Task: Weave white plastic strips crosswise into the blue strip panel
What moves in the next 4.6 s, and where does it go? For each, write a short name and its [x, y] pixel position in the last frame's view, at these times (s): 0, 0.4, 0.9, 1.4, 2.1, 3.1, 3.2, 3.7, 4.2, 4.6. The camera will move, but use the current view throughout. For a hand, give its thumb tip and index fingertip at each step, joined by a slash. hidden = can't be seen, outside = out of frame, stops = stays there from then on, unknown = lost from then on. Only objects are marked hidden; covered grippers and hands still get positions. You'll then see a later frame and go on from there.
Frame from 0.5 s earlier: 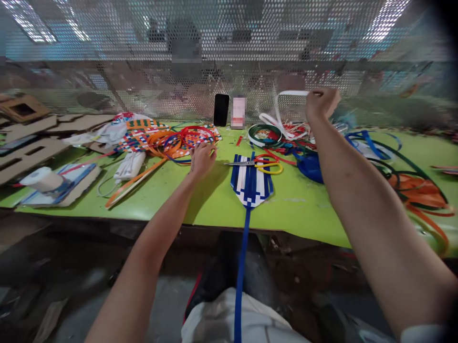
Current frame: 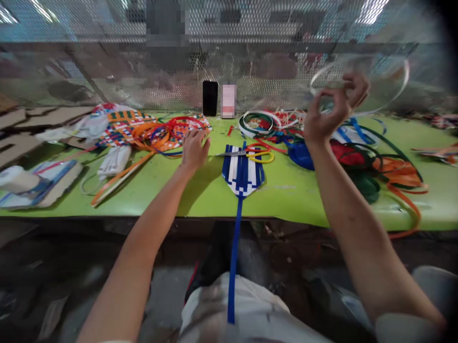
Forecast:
white plastic strip: [406, 69] [328, 132] [330, 140] [333, 149] [354, 173] [332, 163] [333, 164] [353, 152] [341, 142] [329, 137]
left hand: [209, 139]/[211, 134] [211, 140]/[213, 138] [211, 140]/[213, 140] [226, 142]/[228, 142] [268, 205]/[263, 183] stops
right hand: [332, 84]/[326, 82] [280, 129]/[275, 122] [289, 117]/[285, 112] [276, 142]/[276, 153] [268, 171]/[270, 177] [263, 170]/[265, 176] [263, 170]/[264, 176] [260, 175]/[262, 179] [259, 175]/[259, 174] [257, 177]/[264, 176]

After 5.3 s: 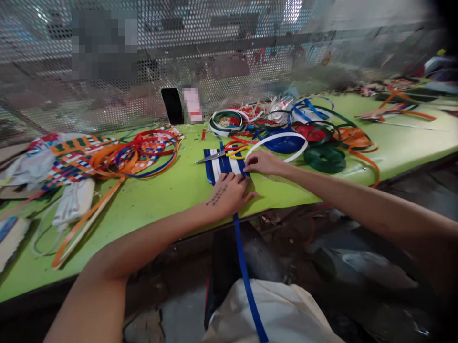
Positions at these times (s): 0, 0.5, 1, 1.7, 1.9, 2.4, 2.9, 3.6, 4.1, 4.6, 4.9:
white plastic strip: [301, 136] [293, 142] [301, 142] [286, 141] [287, 142] [290, 147] [269, 139] [276, 139] [278, 139] [278, 140] [281, 142]
left hand: [257, 194]/[248, 180] [237, 170]/[237, 171] [236, 170]/[233, 172] [229, 169]/[227, 172] [227, 168]/[226, 170] [244, 184]/[240, 180] [244, 184]/[240, 182] [246, 184]/[240, 183] [247, 184]/[241, 177] stops
right hand: [242, 171]/[247, 170] [241, 170]/[247, 169] [243, 159]/[248, 164] [239, 168]/[236, 170] [233, 168]/[236, 172] [228, 165]/[236, 171] [224, 159]/[232, 164] [232, 165]/[234, 164] stops

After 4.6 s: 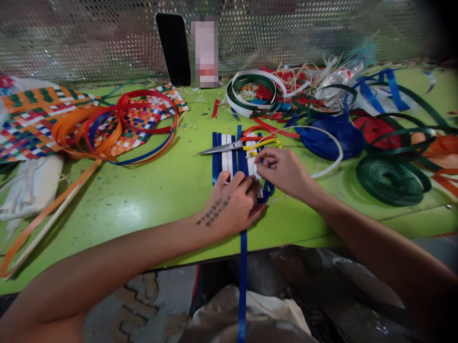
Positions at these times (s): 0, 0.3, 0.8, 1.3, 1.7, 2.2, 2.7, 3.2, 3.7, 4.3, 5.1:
white plastic strip: [339, 146] [343, 150] [355, 162] [346, 165] [347, 165] [352, 163] [353, 161] [342, 144] [320, 128] [334, 145] [335, 143]
left hand: [268, 203]/[259, 187] [267, 203]/[258, 186] [267, 203]/[258, 186] [267, 202]/[259, 186] [267, 203]/[259, 185] [267, 203]/[259, 185] [266, 203]/[257, 187] [265, 202]/[258, 189] [264, 202]/[256, 196] [264, 201]/[258, 190] [265, 202]/[257, 191]
right hand: [256, 167]/[257, 166] [253, 167]/[254, 168] [252, 166]/[254, 163] [254, 162]/[254, 158] [252, 163]/[252, 154] [253, 164]/[253, 158] [253, 167]/[246, 170] [246, 168]/[242, 168] [243, 168]/[241, 171] [234, 158]/[244, 164] [245, 161]/[246, 158]

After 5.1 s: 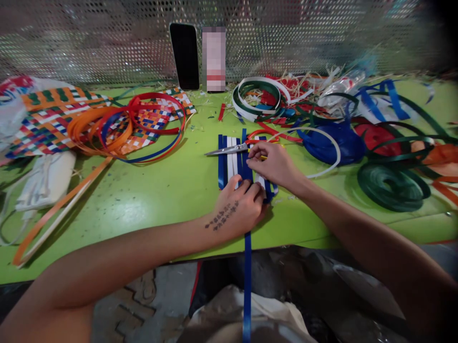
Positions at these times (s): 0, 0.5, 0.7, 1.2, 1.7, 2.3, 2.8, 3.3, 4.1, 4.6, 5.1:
white plastic strip: [337, 148] [338, 150] [338, 152] [339, 152] [339, 152] [339, 152] [339, 153] [339, 153] [344, 161] stops
left hand: [268, 202]/[261, 192] [268, 202]/[261, 193] [269, 203]/[262, 193] [269, 202]/[262, 193] [269, 202]/[262, 195] [269, 202]/[261, 194] [273, 203]/[255, 180] [271, 201]/[253, 182] [270, 203]/[256, 177] [270, 202]/[257, 175] [269, 202]/[255, 180]

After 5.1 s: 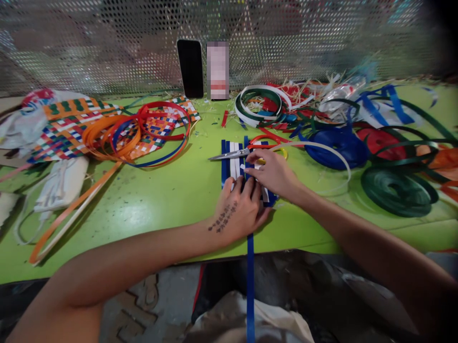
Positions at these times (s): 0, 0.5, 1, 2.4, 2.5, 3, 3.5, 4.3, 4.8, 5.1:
white plastic strip: [346, 163] [337, 152] [321, 140] [327, 141] [327, 141] [324, 138] [321, 134] [319, 146] [322, 138] [321, 139]
left hand: [271, 206]/[257, 183] [272, 205]/[259, 184] [271, 205]/[258, 187] [276, 210]/[260, 190] [272, 203]/[257, 193] [242, 188]/[235, 178] [242, 188]/[235, 181] [239, 187]/[235, 183] [239, 189]/[233, 185] [238, 191]/[234, 187]
right hand: [246, 169]/[247, 164] [246, 168]/[242, 167] [239, 167]/[242, 167] [242, 163]/[240, 163] [241, 163]/[240, 162] [240, 168]/[237, 166] [245, 169]/[241, 172] stops

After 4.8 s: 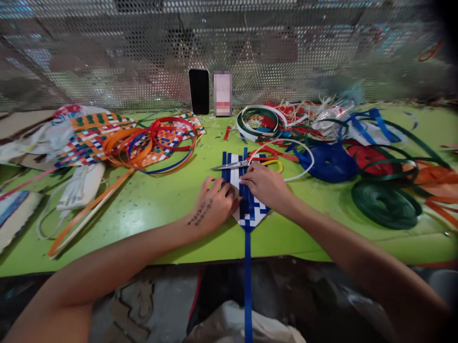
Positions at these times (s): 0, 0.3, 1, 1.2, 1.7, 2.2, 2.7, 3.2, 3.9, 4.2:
white plastic strip: [311, 154] [311, 155] [309, 153] [307, 156] [304, 154] [303, 155] [306, 158] [308, 160] [311, 162] [301, 163]
right hand: [243, 179]/[240, 183] [246, 180]/[239, 182] [239, 177]/[235, 175] [237, 179]/[234, 180] [229, 173]/[231, 174] [233, 175]/[232, 170] [229, 176]/[230, 173] [230, 175]/[229, 171] [300, 169]/[309, 164] [295, 175]/[296, 178]

